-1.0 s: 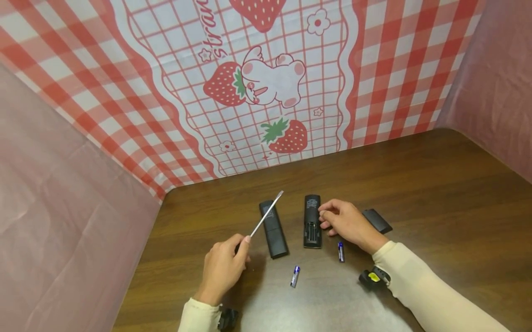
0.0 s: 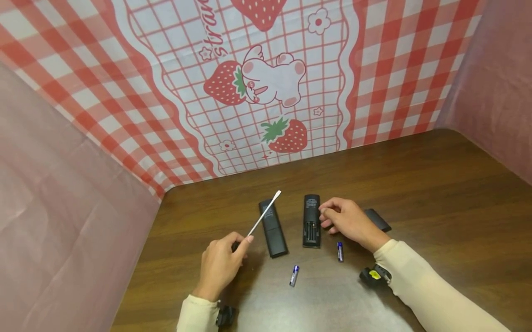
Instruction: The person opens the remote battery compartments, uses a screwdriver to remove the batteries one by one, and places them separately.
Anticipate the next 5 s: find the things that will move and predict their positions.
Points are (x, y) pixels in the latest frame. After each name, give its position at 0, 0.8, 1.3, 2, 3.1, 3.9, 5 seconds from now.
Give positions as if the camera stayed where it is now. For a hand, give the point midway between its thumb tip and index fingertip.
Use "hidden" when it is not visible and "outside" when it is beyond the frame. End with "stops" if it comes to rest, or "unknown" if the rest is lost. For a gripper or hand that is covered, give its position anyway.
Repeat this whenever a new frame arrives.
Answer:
screwdriver with black and yellow handle: (249, 236) (235, 236) (226, 233) (223, 233) (225, 237) stops
left hand: (255, 241) (241, 242) (234, 237) (232, 230) (232, 232) (227, 227) (228, 234)
right hand: (325, 209) (324, 211) (322, 211) (322, 212) (321, 213) (308, 218) (268, 225)

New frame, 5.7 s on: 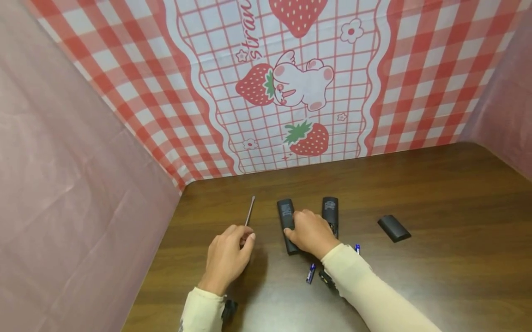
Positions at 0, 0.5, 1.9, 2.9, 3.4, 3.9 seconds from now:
left hand: (259, 233) (262, 234) (262, 238) (267, 240) (273, 240) (270, 235)

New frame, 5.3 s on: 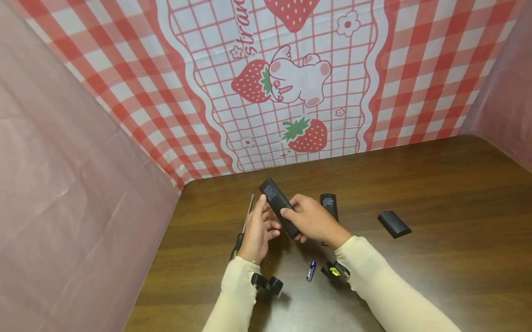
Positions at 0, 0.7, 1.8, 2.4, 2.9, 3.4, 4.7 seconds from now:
right hand: (289, 210) (286, 211) (281, 216) stops

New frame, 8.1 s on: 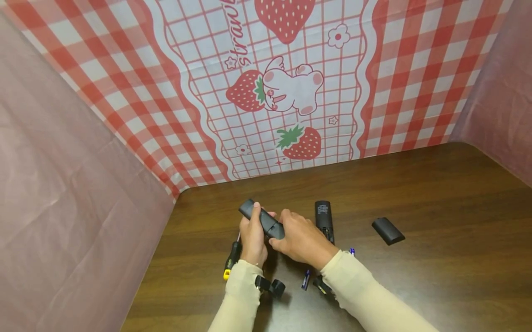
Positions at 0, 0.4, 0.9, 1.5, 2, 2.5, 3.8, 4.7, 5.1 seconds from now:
black remote control: (263, 224) (261, 224) (260, 224) (258, 225) (253, 227) (248, 231) (242, 231) (239, 233) (238, 233)
black battery cover: (280, 235) (280, 234) (280, 233) (283, 229) (282, 235) (279, 244) (283, 265) stops
left hand: (265, 205) (263, 205) (263, 206) (258, 205) (255, 207) (249, 210) (240, 208) (237, 211) (236, 211)
right hand: (281, 232) (281, 232) (281, 231) (284, 224) (280, 229) (280, 236) (280, 256) stops

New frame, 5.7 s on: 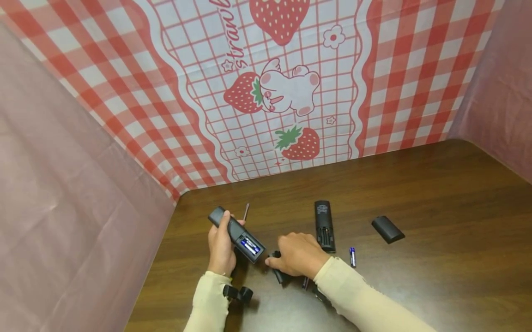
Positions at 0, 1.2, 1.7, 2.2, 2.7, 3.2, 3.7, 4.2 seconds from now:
black remote control: (238, 235) (247, 233) (247, 234) (248, 234) (253, 235) (257, 235) (264, 233) (271, 233)
left hand: (235, 213) (246, 209) (245, 211) (246, 213) (252, 212) (256, 212) (263, 210) (269, 209)
right hand: (280, 261) (285, 261) (285, 260) (290, 245) (294, 237) (292, 229) (288, 222) (288, 224)

